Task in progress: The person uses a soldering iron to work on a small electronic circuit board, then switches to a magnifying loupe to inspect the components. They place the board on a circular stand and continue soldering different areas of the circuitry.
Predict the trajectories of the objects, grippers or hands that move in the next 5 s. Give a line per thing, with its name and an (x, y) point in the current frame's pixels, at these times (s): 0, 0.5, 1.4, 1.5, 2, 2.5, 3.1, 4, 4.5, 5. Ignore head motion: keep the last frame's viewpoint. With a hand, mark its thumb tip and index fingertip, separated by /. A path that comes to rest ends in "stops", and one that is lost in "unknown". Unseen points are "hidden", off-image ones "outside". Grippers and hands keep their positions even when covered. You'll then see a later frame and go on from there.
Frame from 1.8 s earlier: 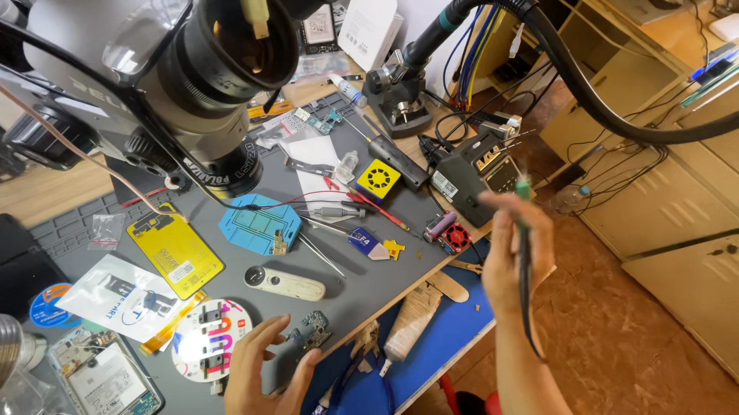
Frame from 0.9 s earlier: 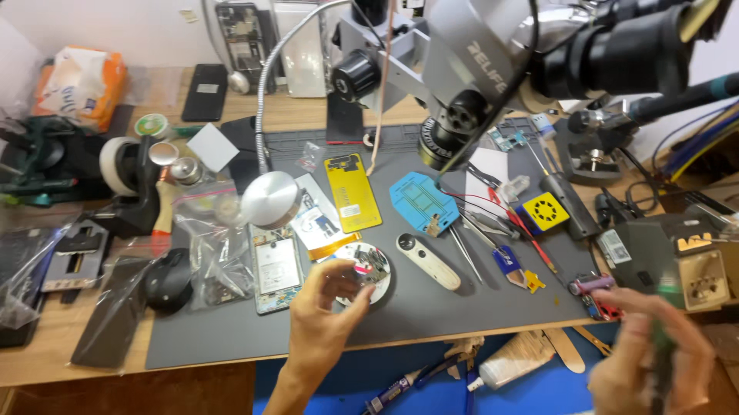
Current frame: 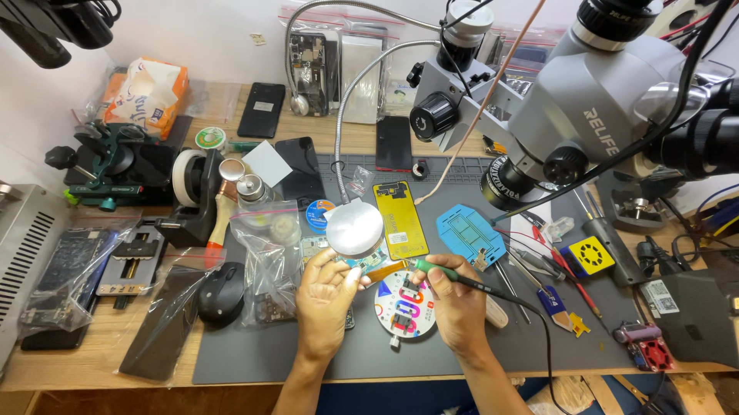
green and black soldering iron: (457, 277) (449, 269) (445, 278) (444, 278) (444, 285) (442, 290) stops
right hand: (433, 272)/(430, 264) (425, 270)/(422, 253) (421, 277)/(418, 262) (420, 277)/(418, 263) (418, 278)/(417, 266) (415, 282)/(413, 269) stops

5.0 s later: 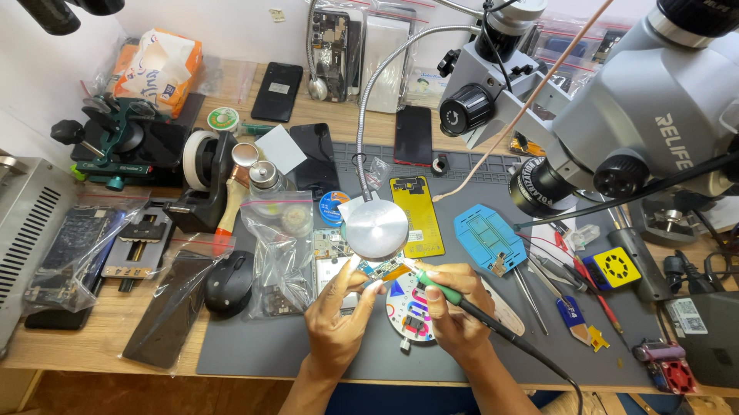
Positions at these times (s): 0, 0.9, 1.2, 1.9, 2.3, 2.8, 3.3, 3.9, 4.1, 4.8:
left hand: (374, 285)/(356, 261) (379, 288)/(353, 261) (384, 291)/(356, 267) (386, 294)/(359, 270) (386, 294)/(359, 270) (385, 293)/(359, 269) (374, 290)/(350, 257) stops

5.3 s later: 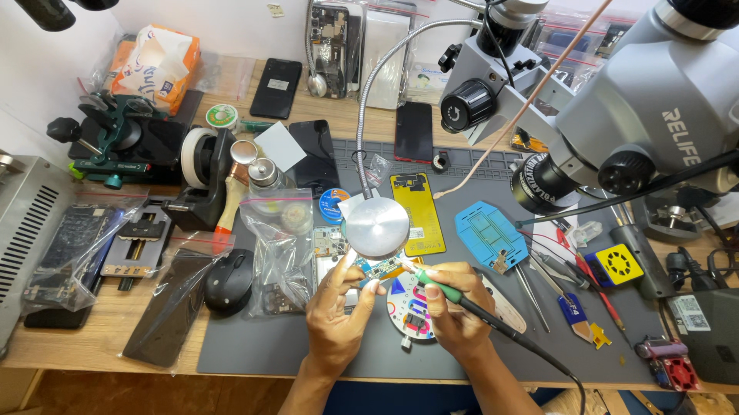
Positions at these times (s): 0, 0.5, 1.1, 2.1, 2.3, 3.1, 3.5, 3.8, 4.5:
green and black soldering iron: (461, 300) (464, 300) (462, 299) (461, 299) (465, 299) (458, 303) (449, 311) stops
small blue circuit board: (379, 267) (379, 267) (379, 268) (379, 268) (379, 268) (360, 264) (359, 269) (364, 272) (368, 272)
left hand: (372, 287)/(353, 256) (373, 287)/(351, 253) (373, 289)/(352, 258) (374, 288)/(353, 260) (374, 288)/(351, 255) (350, 282)/(336, 242) (349, 284)/(336, 245) (353, 285)/(339, 245) (358, 287)/(343, 249)
right hand: (434, 289)/(435, 275) (436, 288)/(437, 276) (435, 287)/(436, 275) (434, 288)/(435, 274) (437, 288)/(438, 276) (426, 294)/(434, 278) (418, 299)/(424, 287) stops

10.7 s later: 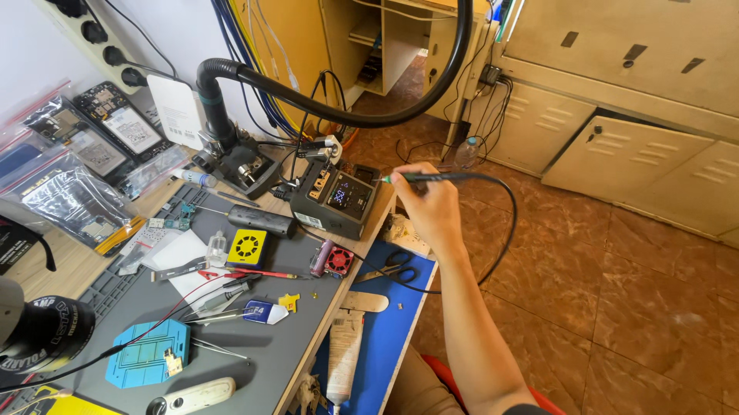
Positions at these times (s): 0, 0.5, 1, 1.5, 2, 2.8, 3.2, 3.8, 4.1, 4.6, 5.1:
green and black soldering iron: (421, 178) (379, 149) (416, 166) outside outside outside outside outside outside outside outside
right hand: (393, 177)/(393, 178) (355, 162)/(357, 159) (409, 155)/(418, 164) outside outside outside outside outside outside outside outside

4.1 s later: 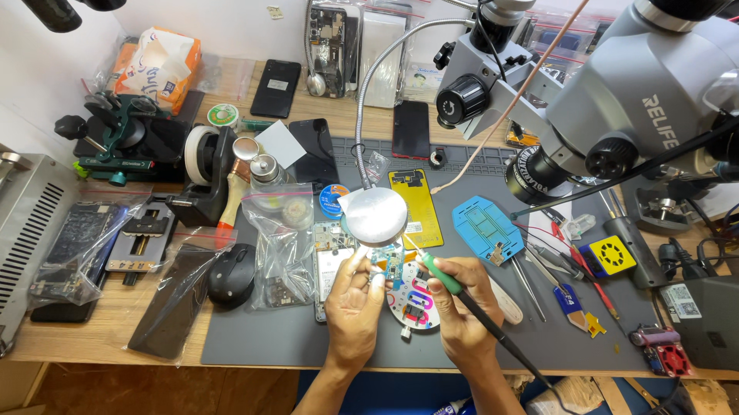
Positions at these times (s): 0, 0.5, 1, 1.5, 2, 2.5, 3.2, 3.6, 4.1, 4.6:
green and black soldering iron: (460, 292) (462, 289) (460, 289) (461, 290) (461, 291) (470, 292) (673, 357) outside outside hidden
small blue circuit board: (387, 263) (379, 262) (380, 261) (382, 261) (382, 261) (384, 261) (361, 254) (360, 254) (381, 279) (393, 278)
left hand: (382, 279)/(367, 249) (363, 272)/(352, 256) (363, 271)/(355, 255) (365, 272)/(357, 258) (365, 273)/(358, 257) (365, 270)/(358, 253) (362, 274)/(344, 248) (368, 264)/(354, 237) (379, 305)/(356, 270) (385, 303)/(369, 268)
right hand: (435, 285)/(437, 265) (440, 284)/(435, 273) (438, 285)/(435, 272) (438, 285)/(436, 272) (438, 284)/(436, 272) (449, 285)/(442, 272) (655, 339)/(649, 331) outside outside (539, 312)/(547, 297)

